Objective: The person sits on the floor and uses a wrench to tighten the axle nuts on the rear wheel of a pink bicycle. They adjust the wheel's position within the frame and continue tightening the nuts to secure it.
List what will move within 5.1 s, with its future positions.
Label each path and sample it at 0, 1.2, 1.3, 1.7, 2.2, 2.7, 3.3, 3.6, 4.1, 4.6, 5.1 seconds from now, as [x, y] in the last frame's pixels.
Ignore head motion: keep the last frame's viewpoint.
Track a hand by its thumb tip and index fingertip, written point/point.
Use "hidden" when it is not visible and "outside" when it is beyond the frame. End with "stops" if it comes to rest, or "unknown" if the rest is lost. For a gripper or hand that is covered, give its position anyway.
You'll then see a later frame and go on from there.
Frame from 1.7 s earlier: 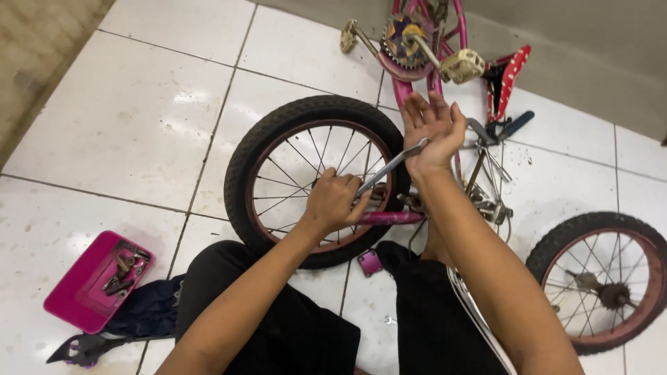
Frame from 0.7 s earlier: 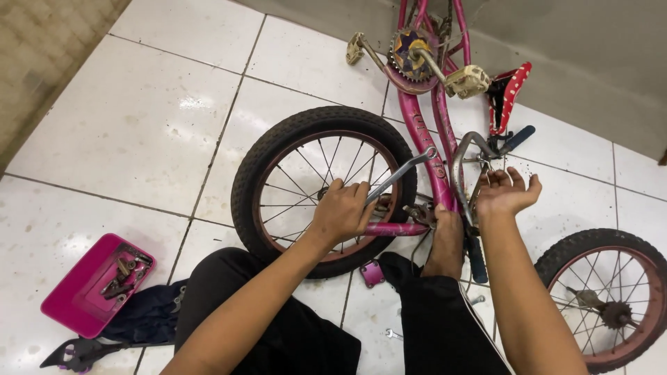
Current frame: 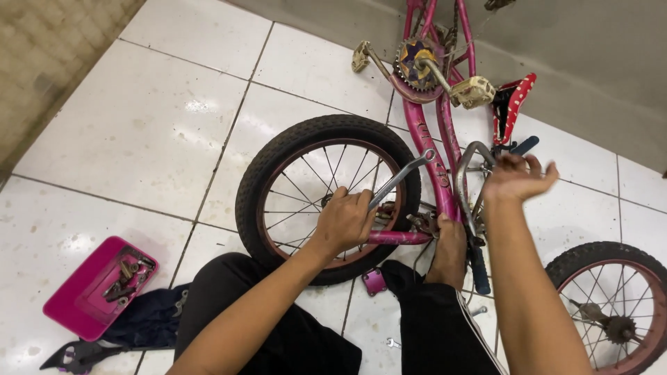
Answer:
long silver ring wrench: [394, 180] [369, 185] [369, 182] [363, 185] [357, 183] [299, 198] [304, 257] [322, 265] [334, 278] [329, 240] [379, 248]
left hand: [376, 208]/[370, 204] [354, 197]/[351, 174] [344, 188]/[343, 163] [361, 204]/[366, 177] [391, 154]/[375, 172] [296, 144]/[274, 182] [283, 280]/[288, 260] [320, 283]/[317, 276] [344, 295]/[348, 293] [351, 256]/[354, 237] [340, 228]/[351, 209]
right hand: [543, 159]/[519, 154] [392, 100]/[378, 129] [391, 100]/[376, 129] [364, 112]/[361, 136] [379, 193]/[379, 175] [341, 241]/[349, 209] [342, 242]/[349, 207] [345, 247]/[347, 204] [375, 260]/[375, 216] [342, 265]/[345, 253] [386, 258]/[385, 279]

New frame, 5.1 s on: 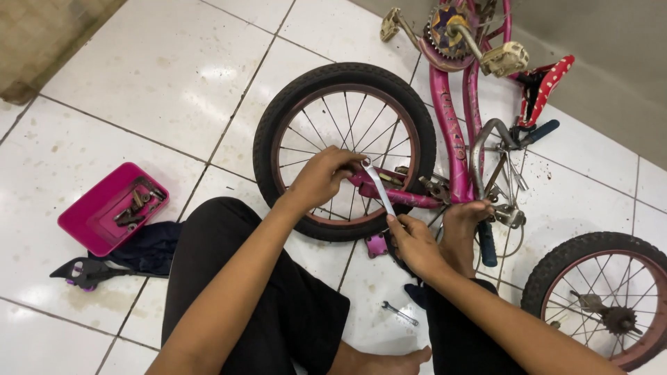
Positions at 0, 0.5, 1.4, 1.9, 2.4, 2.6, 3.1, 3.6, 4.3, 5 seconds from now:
long silver ring wrench: [387, 204] [378, 204] [399, 162] [365, 120] [313, 122] [306, 127] [320, 207] [388, 200] [377, 116] [356, 212]
left hand: [350, 178]/[364, 160] [342, 178]/[356, 148] [352, 182]/[352, 168] [357, 181]/[344, 171] [348, 178]/[338, 166] [291, 145]/[285, 132] [294, 139]/[299, 126] [357, 175]/[359, 171] [352, 177]/[352, 160] [316, 146]/[319, 144]
right hand: [392, 214]/[388, 235] [388, 215]/[390, 235] [433, 166]/[430, 154] [365, 83]/[366, 56] [317, 129]/[310, 97] [312, 138]/[299, 114] [309, 232]/[302, 223] [391, 227]/[385, 221] [355, 157]/[370, 156] [351, 209]/[355, 210]

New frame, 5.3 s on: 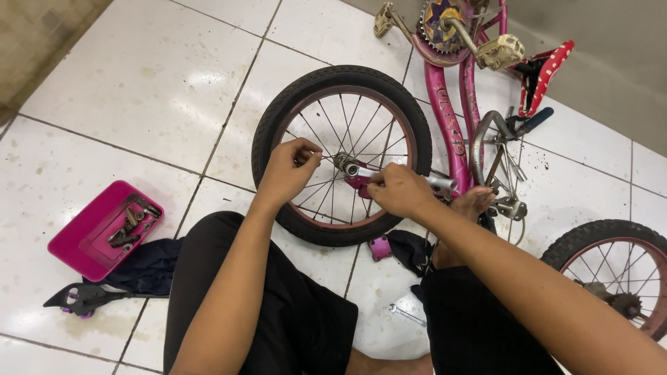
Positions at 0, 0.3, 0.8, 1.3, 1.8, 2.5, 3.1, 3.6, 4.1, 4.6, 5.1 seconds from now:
long silver ring wrench: [402, 177] [379, 117] [358, 217] [323, 118] [403, 174] [317, 200] [404, 152] [364, 113] [296, 241] stops
left hand: [318, 156]/[321, 152] [305, 143]/[305, 129] [310, 150]/[321, 134] [297, 137]/[303, 132] [307, 138]/[316, 145] [339, 166]/[337, 173] [338, 165]/[341, 164] [333, 170]/[345, 150] [313, 172]/[323, 145] [311, 170]/[311, 154] [319, 154]/[312, 159]
right hand: [370, 191]/[370, 194] [357, 158]/[369, 167] [337, 207]/[349, 216] [347, 186]/[350, 154] [369, 190]/[379, 194] [340, 203]/[336, 190] [365, 174]/[374, 185] [355, 163]/[358, 164] [360, 209]/[354, 197] [374, 184]/[369, 183] [356, 202]/[374, 161]

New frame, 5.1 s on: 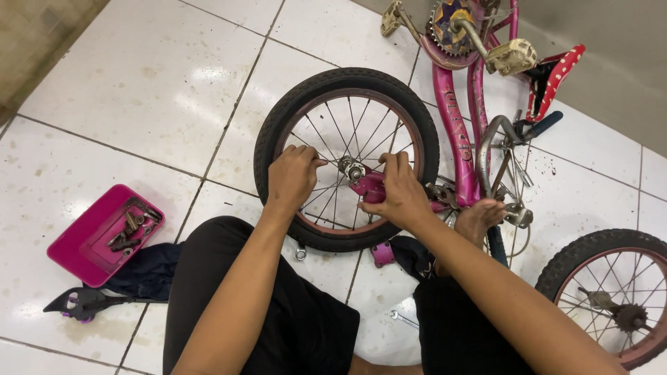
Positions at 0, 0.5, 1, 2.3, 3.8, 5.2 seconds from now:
bicycle wheel with black tire and plain hub: [346, 160] [351, 160] [351, 161] [355, 171] [353, 171] [328, 153]
left hand: [324, 159]/[316, 163] [324, 155]/[321, 161] [320, 161]/[318, 165] [353, 173]/[360, 172] [333, 160]/[332, 161] [307, 134]/[313, 141]
right hand: [361, 207]/[379, 166] [357, 197]/[373, 185] [355, 198]/[373, 186] [367, 206]/[370, 183] [354, 200]/[373, 189] [391, 145]/[428, 125]

